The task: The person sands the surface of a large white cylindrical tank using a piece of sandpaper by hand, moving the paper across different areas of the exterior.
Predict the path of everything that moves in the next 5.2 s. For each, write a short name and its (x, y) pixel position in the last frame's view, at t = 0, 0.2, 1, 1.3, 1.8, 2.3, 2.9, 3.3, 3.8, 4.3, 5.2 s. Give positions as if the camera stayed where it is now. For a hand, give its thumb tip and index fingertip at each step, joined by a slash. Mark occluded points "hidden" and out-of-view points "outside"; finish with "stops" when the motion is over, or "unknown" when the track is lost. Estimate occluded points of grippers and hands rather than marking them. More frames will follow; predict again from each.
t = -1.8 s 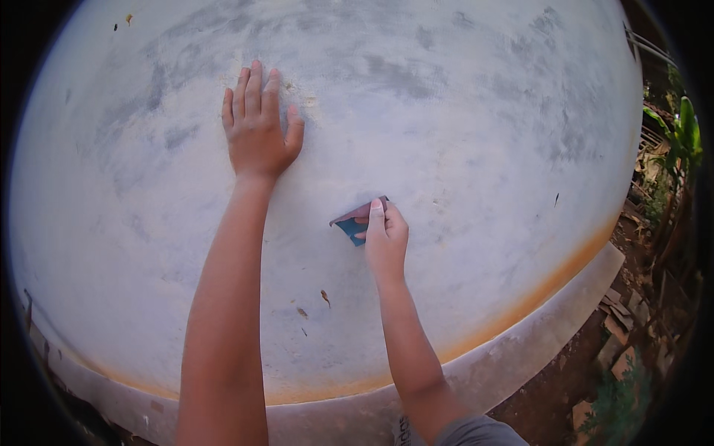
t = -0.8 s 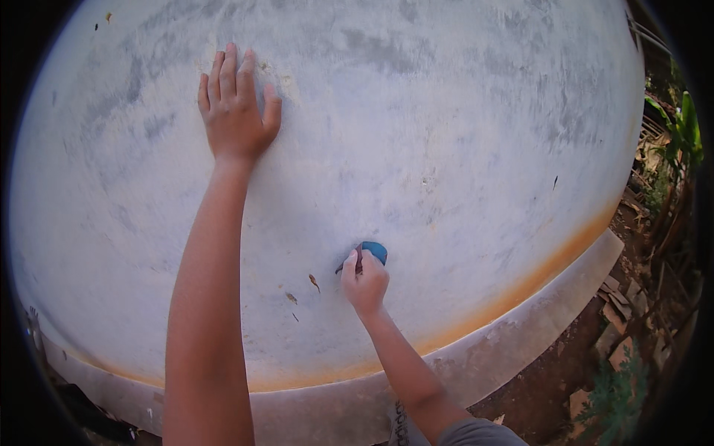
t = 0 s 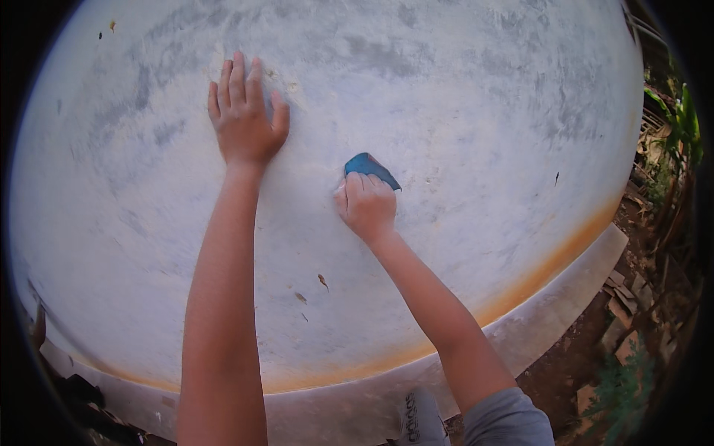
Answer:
blue and maroon sandpaper: (370, 173) (362, 210) (365, 182) (375, 149) (358, 107) (353, 114) (354, 103) (358, 94) (353, 84) (337, 97) (259, 154)
right hand: (344, 184)/(351, 193) (344, 220)/(351, 227) (342, 191)/(350, 201) (351, 160)/(358, 171) (346, 110)/(358, 131) (344, 62)/(339, 94) (345, 45)/(343, 80) (421, 19)/(440, 8) (418, 36)/(440, 13) (418, 39)/(439, 14) (340, 47)/(360, 5)

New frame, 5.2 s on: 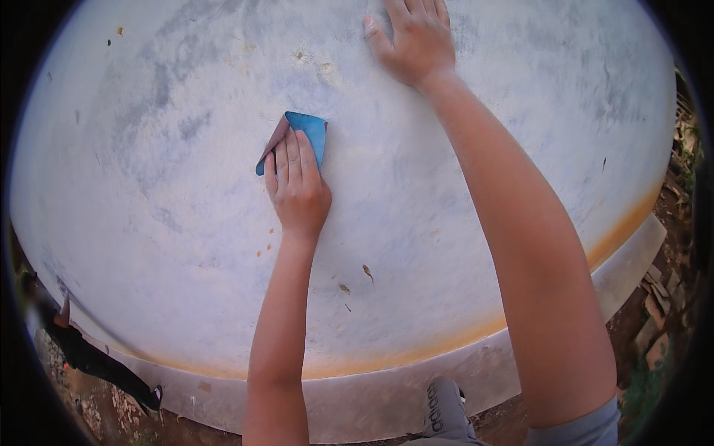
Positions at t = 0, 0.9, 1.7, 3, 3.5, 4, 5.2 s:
blue and maroon sandpaper: (296, 142) (300, 134) (297, 148) (265, 175) (280, 189) (274, 191) (230, 200)
left hand: (302, 163)/(297, 133) (303, 146)/(295, 110) (314, 168)/(306, 129) (284, 194)/(276, 160) (290, 207)/(290, 172) (285, 209)/(283, 173) (251, 209)/(232, 184)

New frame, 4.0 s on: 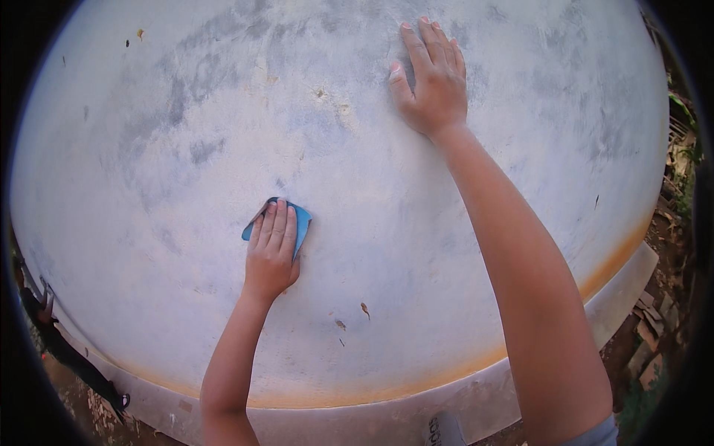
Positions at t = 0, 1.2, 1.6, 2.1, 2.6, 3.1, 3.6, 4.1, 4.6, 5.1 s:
blue and maroon sandpaper: (279, 224) (234, 229) (236, 222) (241, 219) (301, 248) (284, 239) (273, 205) (285, 199) (305, 241) (311, 239)
left hand: (288, 243)/(289, 208) (254, 240)/(237, 213) (262, 229)/(239, 203) (261, 225)/(234, 200) (317, 256)/(299, 226) (310, 250)/(286, 222) (303, 220)/(278, 191) (308, 217)/(286, 189) (333, 249)/(308, 221) (337, 242)/(316, 209)

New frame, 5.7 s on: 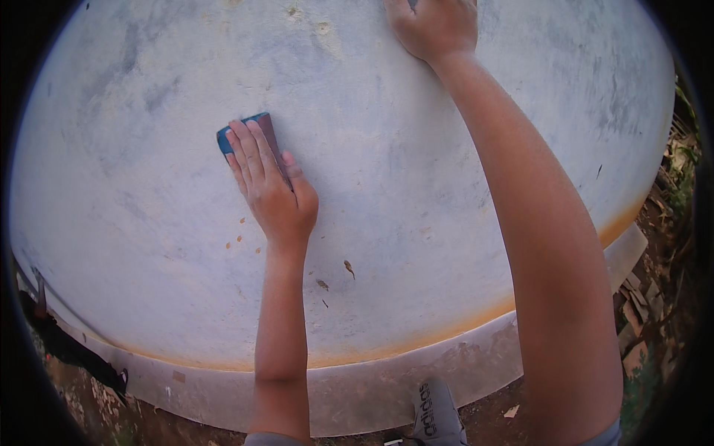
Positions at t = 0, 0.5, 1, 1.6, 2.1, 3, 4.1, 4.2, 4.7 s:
blue and maroon sandpaper: (251, 145) (229, 123) (245, 151) (292, 205) (271, 174) (277, 187) (244, 114) (293, 178) (301, 158)
left hand: (284, 165)/(251, 133) (264, 142)/(234, 113) (281, 172)/(249, 148) (315, 200)/(282, 170) (307, 181)/(276, 143) (307, 195)/(276, 166) (281, 126)/(248, 94) (320, 182)/(294, 146) (331, 172)/(308, 127)

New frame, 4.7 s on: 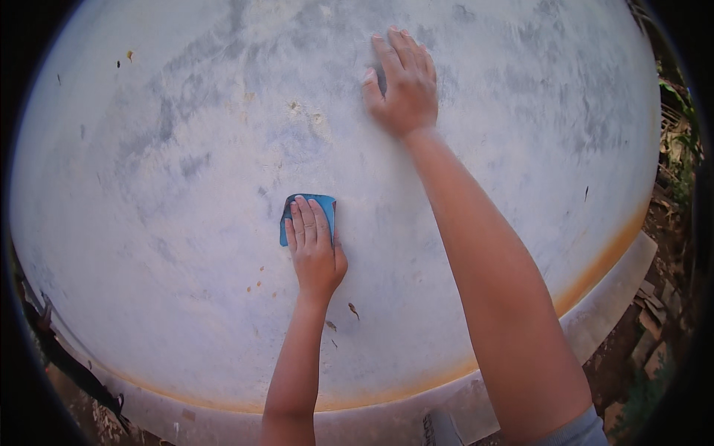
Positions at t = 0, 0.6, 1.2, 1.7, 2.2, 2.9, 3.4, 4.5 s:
blue and maroon sandpaper: (308, 219) (304, 147) (294, 140) (290, 141) (289, 139) (281, 166) (356, 397) (432, 408)
left hand: (333, 229)/(312, 193) (324, 162)/(304, 124) (321, 156)/(300, 117) (311, 154)/(293, 114) (309, 152)/(289, 112) (293, 187)/(278, 149) (359, 398)/(357, 404) (362, 407)/(354, 394)
right hand: (373, 73)/(378, 38) (372, 76)/(382, 36) (371, 72)/(378, 38) (371, 74)/(381, 36) (372, 71)/(378, 37) (372, 94)/(381, 73) (377, 421)/(382, 397) (432, 416)/(433, 416)

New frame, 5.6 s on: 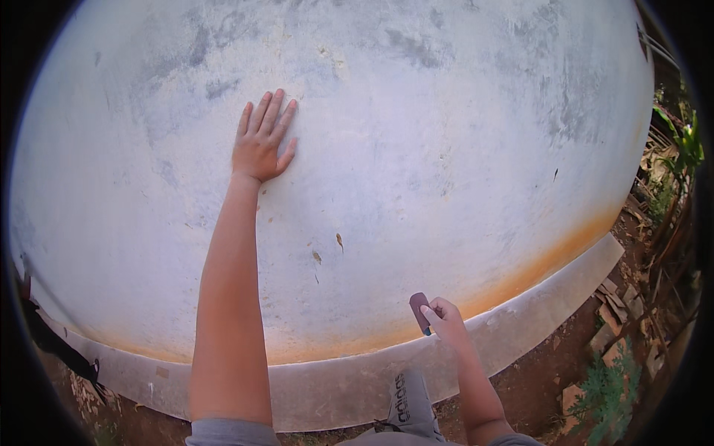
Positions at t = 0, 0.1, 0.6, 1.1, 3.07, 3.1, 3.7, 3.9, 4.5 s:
blue and maroon sandpaper: (422, 312) (431, 248) (338, 34) (350, 58) (303, 35) (303, 38) (300, 72) (302, 75) (343, 56)
left hand: (288, 136)/(293, 100) (288, 140)/(293, 102) (289, 144)/(292, 105) (270, 117)/(264, 79) (205, 76)/(176, 61) (205, 76)/(176, 61) unknown
right hand: (424, 307)/(428, 315) (436, 247)/(441, 259) (318, 20)/(330, 28) (314, 62)/(322, 66) (273, 46)/(282, 57) (273, 50)/(283, 61) (275, 93)/(288, 100) (288, 101)/(303, 103) (318, 68)/(331, 73)

